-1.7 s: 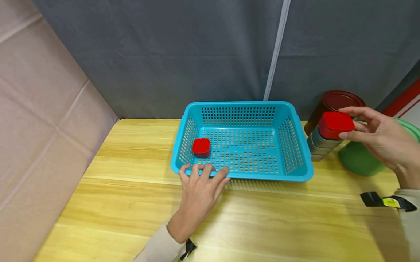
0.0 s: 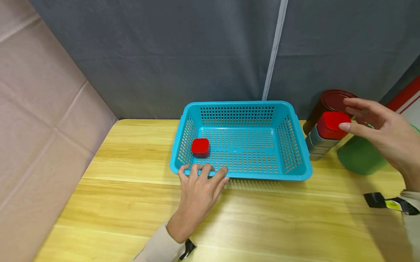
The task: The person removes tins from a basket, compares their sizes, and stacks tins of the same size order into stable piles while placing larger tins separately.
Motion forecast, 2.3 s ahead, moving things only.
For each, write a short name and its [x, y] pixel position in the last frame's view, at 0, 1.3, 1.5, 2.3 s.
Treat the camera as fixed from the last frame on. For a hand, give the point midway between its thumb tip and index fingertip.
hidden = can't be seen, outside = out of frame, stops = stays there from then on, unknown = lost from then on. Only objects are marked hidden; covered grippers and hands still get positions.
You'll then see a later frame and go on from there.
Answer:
right hand: [345, 112] [273, 106] [259, 105] [227, 105]

